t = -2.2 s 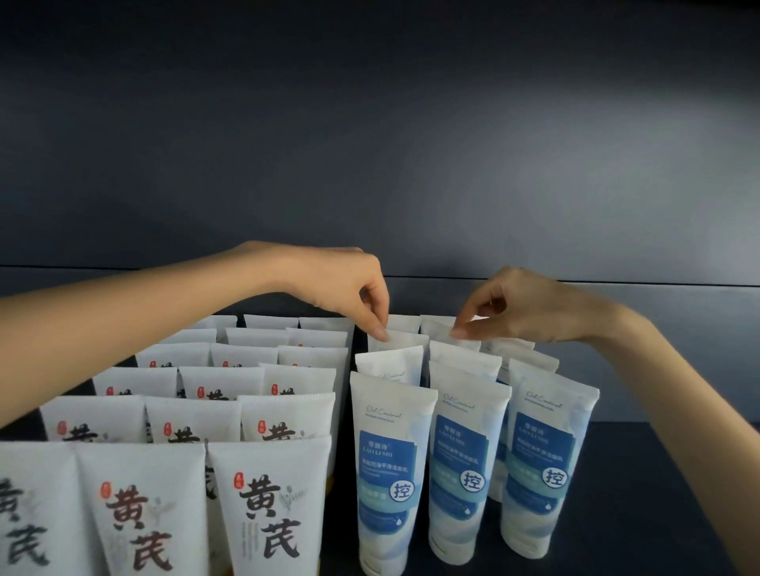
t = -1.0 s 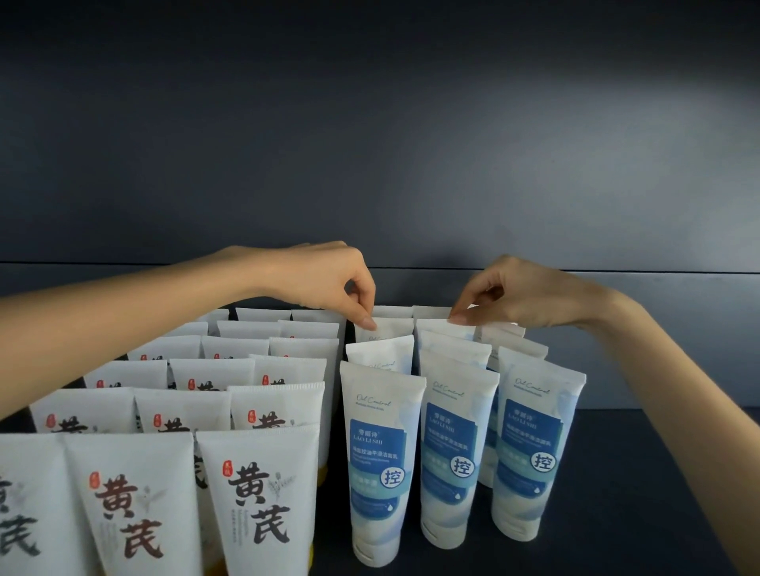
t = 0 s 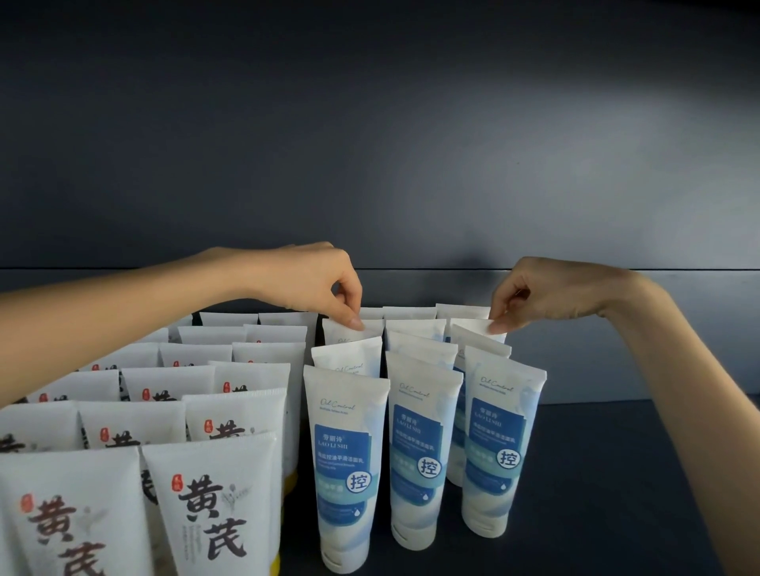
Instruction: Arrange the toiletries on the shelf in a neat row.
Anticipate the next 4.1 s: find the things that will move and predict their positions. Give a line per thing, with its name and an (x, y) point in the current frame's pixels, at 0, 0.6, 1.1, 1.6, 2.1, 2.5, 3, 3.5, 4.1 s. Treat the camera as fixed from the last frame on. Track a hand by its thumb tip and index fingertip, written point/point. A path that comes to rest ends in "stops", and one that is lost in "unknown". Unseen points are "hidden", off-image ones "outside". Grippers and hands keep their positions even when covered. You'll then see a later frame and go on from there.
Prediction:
left hand: (371, 325)/(353, 325) (392, 293)/(381, 295) (402, 302)/(390, 308) (403, 301)/(395, 309) (380, 334)/(355, 333) (355, 359)/(335, 352) (353, 347)/(329, 340) (354, 345)/(335, 340) (414, 339)/(395, 339)
right hand: (482, 332)/(495, 335) (473, 301)/(476, 302) (480, 316)/(480, 313) (481, 315)/(478, 314) (434, 344)/(422, 346) (419, 360)/(427, 356) (421, 346)/(441, 350) (420, 344)/(424, 345) (471, 346)/(473, 342)

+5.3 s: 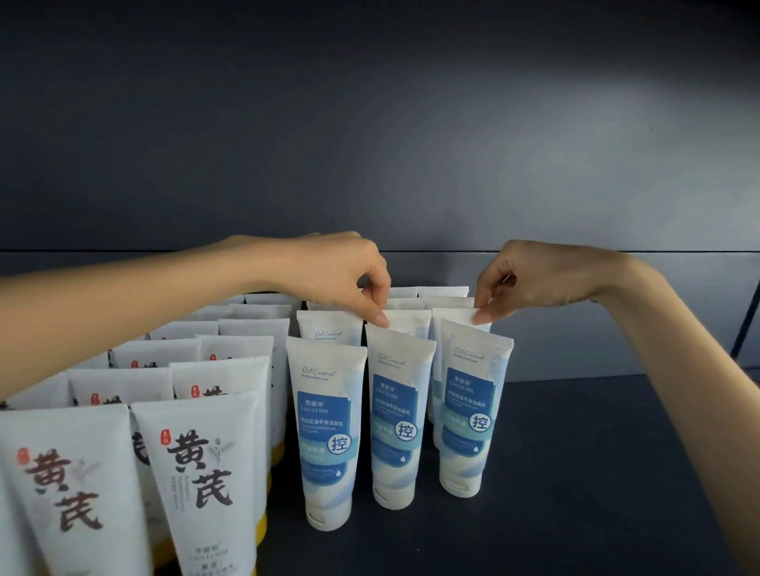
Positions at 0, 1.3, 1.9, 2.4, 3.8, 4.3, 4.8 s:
white and blue cleanser tube: (327, 432) (329, 431) (325, 415) (321, 411) (323, 417) stops
left hand: (393, 323)/(375, 319) (320, 353)/(295, 344) (316, 344)/(287, 338) (320, 347)/(301, 339) (401, 333)/(365, 328) (391, 347)/(364, 333) (324, 311)/(311, 313)
right hand: (467, 321)/(480, 322) (397, 353)/(412, 350) (400, 338)/(419, 340) (407, 326)/(403, 321) (479, 330)/(492, 331) (468, 326)/(475, 331) (394, 300)/(395, 303)

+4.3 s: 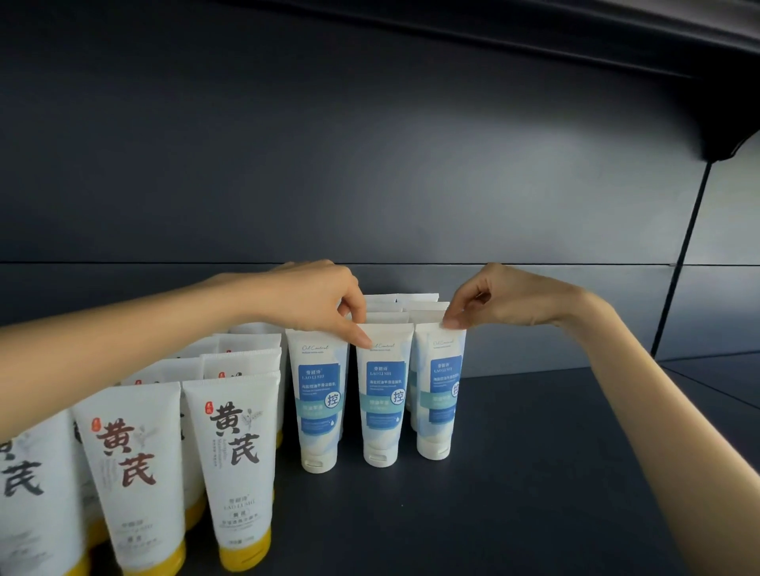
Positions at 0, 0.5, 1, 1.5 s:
left hand: (377, 343)/(355, 332) (325, 313)/(312, 315) outside/(56, 364) outside/(20, 400)
right hand: (438, 325)/(443, 329) (380, 304)/(380, 307) (219, 390)/(234, 388) (215, 398)/(237, 405)

